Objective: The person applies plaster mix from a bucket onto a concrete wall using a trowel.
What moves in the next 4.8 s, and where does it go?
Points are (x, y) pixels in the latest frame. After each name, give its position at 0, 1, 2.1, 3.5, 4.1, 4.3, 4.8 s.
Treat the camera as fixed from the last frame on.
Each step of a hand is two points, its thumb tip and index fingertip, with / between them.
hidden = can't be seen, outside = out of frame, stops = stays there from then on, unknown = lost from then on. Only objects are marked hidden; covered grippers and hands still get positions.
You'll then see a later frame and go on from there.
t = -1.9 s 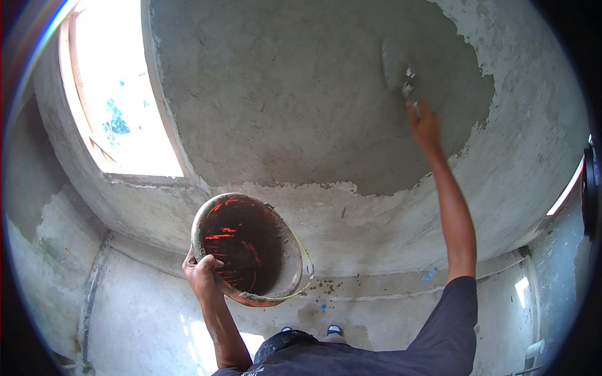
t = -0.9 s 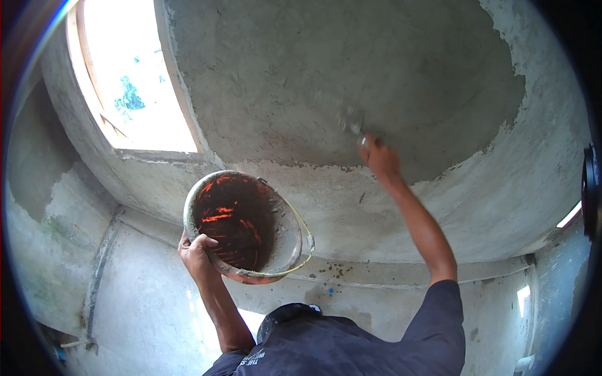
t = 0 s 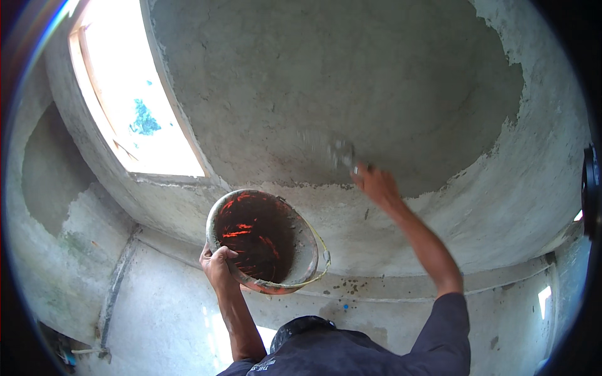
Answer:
plaster-coated orange bucket: (262, 241) (304, 227) (269, 228) (199, 203) (198, 198) (200, 198) (217, 204)
pointed metal trowel with wooden handle: (336, 152) (377, 192) (386, 192) (231, 198) (221, 220) (228, 184) (234, 187)
left hand: (231, 253)/(225, 234) (256, 232)/(255, 211) (193, 220)/(202, 215) (172, 176)/(189, 155) (169, 178)/(188, 157) (173, 173)/(189, 157) (193, 167)/(211, 148)
right hand: (356, 176)/(361, 166) (362, 240)/(363, 228) (351, 248)/(355, 252) (264, 206)/(262, 187) (244, 222)/(239, 211) (251, 193)/(255, 191) (255, 196)/(262, 189)

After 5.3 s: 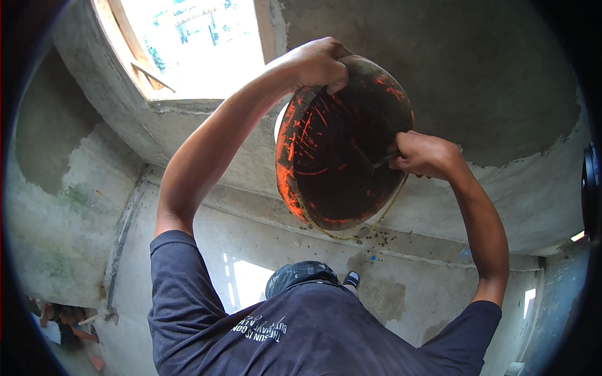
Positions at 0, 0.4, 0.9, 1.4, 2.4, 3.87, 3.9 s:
plaster-coated orange bucket: (344, 143) (350, 151) (355, 156) (350, 136) (446, 205) (333, 166) (333, 165)
pointed metal trowel with wooden handle: (371, 153) (361, 184) (342, 181) (370, 169) (488, 213) (433, 173) (433, 172)
left hand: (332, 88)/(350, 75) (337, 95)/(357, 84) (353, 105)/(364, 95) (318, 96)/(335, 86) (424, 208)/(421, 187) (278, 149)/(286, 126) (277, 148)/(284, 126)
right hand: (397, 164)/(402, 160) (405, 187)/(401, 181) (367, 185)/(364, 180) (395, 200)/(382, 205) (478, 249)/(475, 243) (414, 190)/(410, 190) (414, 188)/(410, 188)

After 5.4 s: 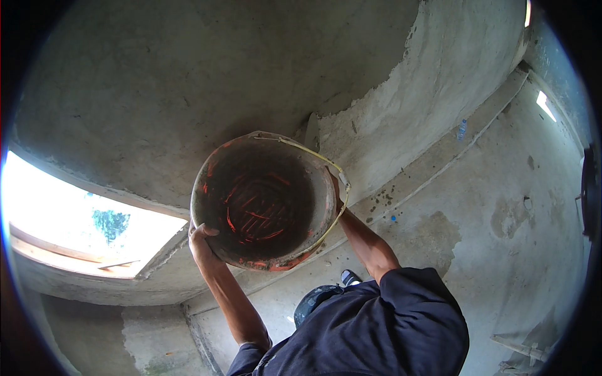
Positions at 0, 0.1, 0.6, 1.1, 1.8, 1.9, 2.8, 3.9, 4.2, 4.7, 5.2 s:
plaster-coated orange bucket: (263, 201) (279, 191) (267, 202) (272, 200) (270, 204) (270, 205) (256, 214) (268, 208) (263, 214) (275, 206) (267, 213)
pointed metal trowel with wooden handle: (312, 134) (313, 134) (316, 133) (352, 106) (337, 103) (330, 105) (296, 155) (306, 154) (317, 126) (361, 170) (335, 189)
left hand: (212, 228)/(208, 201) (216, 225)/(212, 197) (217, 222)/(215, 192) (217, 224)/(215, 196) (214, 234)/(214, 209) (215, 233)/(215, 209) (207, 246)/(202, 220) (223, 233)/(219, 210) (218, 244)/(210, 219) (232, 240)/(224, 215) (241, 239)/(228, 212)
right hand: (324, 168)/(321, 169) (332, 170)/(329, 172) (330, 165)/(328, 165) (348, 133)/(350, 137) (333, 133)/(337, 135) (330, 137)/(335, 139) (313, 178)/(317, 178) (332, 178)/(335, 175) (322, 152)/(327, 153) (367, 200)/(375, 193) (380, 179)/(371, 166)

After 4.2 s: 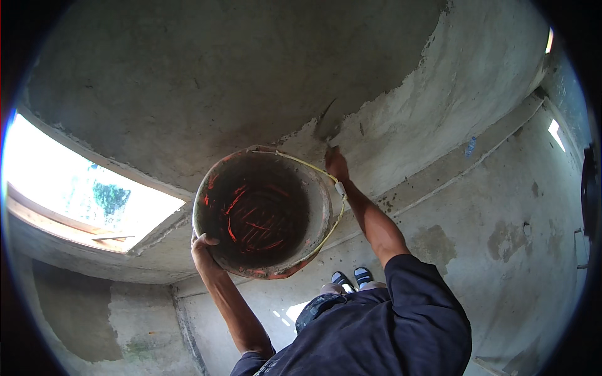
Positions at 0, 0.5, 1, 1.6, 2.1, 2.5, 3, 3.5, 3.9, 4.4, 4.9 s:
plaster-coated orange bucket: (262, 212) (274, 208) (265, 215) (236, 233) (247, 241) (249, 239) (258, 223) (279, 218) (273, 219) (257, 233) (245, 231)
pointed metal trowel with wooden handle: (328, 127) (366, 178) (336, 198) (273, 197) (280, 247) (269, 250) (257, 234) (337, 194) (378, 173) (345, 156) (335, 139)
left hand: (214, 238)/(209, 211) (228, 237)/(222, 210) (237, 237)/(227, 207) (216, 248)/(207, 212) (217, 251)/(209, 214) (220, 252)/(218, 218) (228, 238)/(227, 209) (240, 226)/(240, 205) (234, 230)/(232, 212) (209, 246)/(207, 222) (194, 240)/(196, 219)
right hand: (330, 154)/(334, 156) (368, 209)/(376, 203) (383, 197)/(375, 182) (297, 200)/(302, 201) (314, 241)/(316, 235) (297, 261)/(294, 248) (279, 254)/(280, 249) (345, 238)/(341, 234) (369, 211)/(367, 206) (336, 186)/(338, 187) (323, 171)/(331, 170)

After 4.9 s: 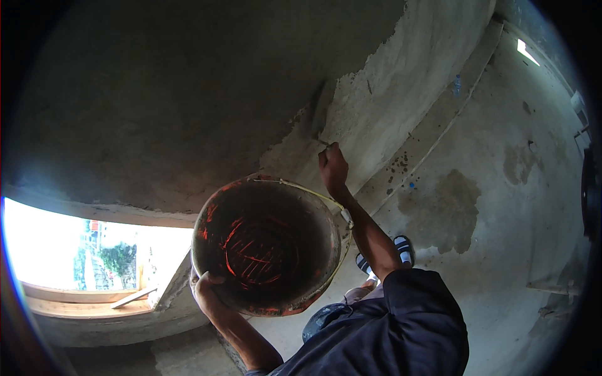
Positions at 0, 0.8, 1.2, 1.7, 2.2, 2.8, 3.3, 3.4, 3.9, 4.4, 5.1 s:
plaster-coated orange bucket: (266, 245) (263, 235) (263, 234) (264, 233) (265, 239) (265, 242) (266, 245) (268, 243) (267, 247) (266, 247) (271, 247)
pointed metal trowel with wooden handle: (321, 115) (308, 132) (321, 129) (285, 145) (293, 145) (290, 153) (328, 98) (311, 112) (302, 128) (328, 113) (305, 116)
left hand: (214, 278)/(207, 254) (218, 263)/(209, 234) (219, 260)/(211, 232) (217, 259)/(212, 234) (218, 263)/(212, 244) (217, 269)/(210, 243) (218, 275)/(210, 246) (218, 273)/(211, 245) (216, 276)/(210, 248) (218, 277)/(211, 250) (221, 273)/(214, 246)
right hand: (322, 153)/(330, 148) (325, 157)/(329, 157) (330, 161)/(334, 160) (320, 167)/(322, 164) (326, 159)/(329, 157) (322, 175)/(325, 173) (329, 130)/(330, 133) (317, 145)/(321, 145) (311, 159)/(316, 159) (327, 147)/(331, 149) (310, 150)/(315, 152)

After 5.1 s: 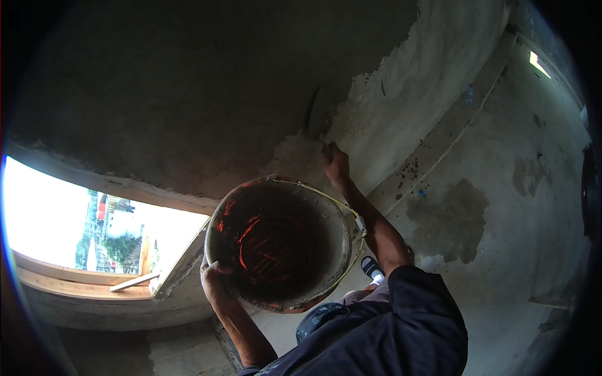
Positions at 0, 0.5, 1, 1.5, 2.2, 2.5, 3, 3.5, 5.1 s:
pointed metal trowel with wooden handle: (318, 118) (346, 99) (320, 129) (314, 147) (335, 108) (280, 166) (333, 108) (329, 112) (306, 165)
left hand: (226, 268)/(221, 241) (222, 271)/(218, 241) (223, 271)/(217, 240) (222, 273)/(217, 240) (223, 272)/(220, 241) (224, 274)/(220, 242) (226, 272)/(219, 246) (225, 277)/(218, 249) (235, 287)/(227, 264)
right hand: (321, 152)/(326, 154) (346, 131)/(348, 134) (327, 159)/(332, 161) (325, 171)/(331, 171) (335, 142)/(340, 144) (302, 183)/(308, 180) (337, 135)/(340, 138) (332, 144)/(337, 147) (330, 168)/(334, 166)

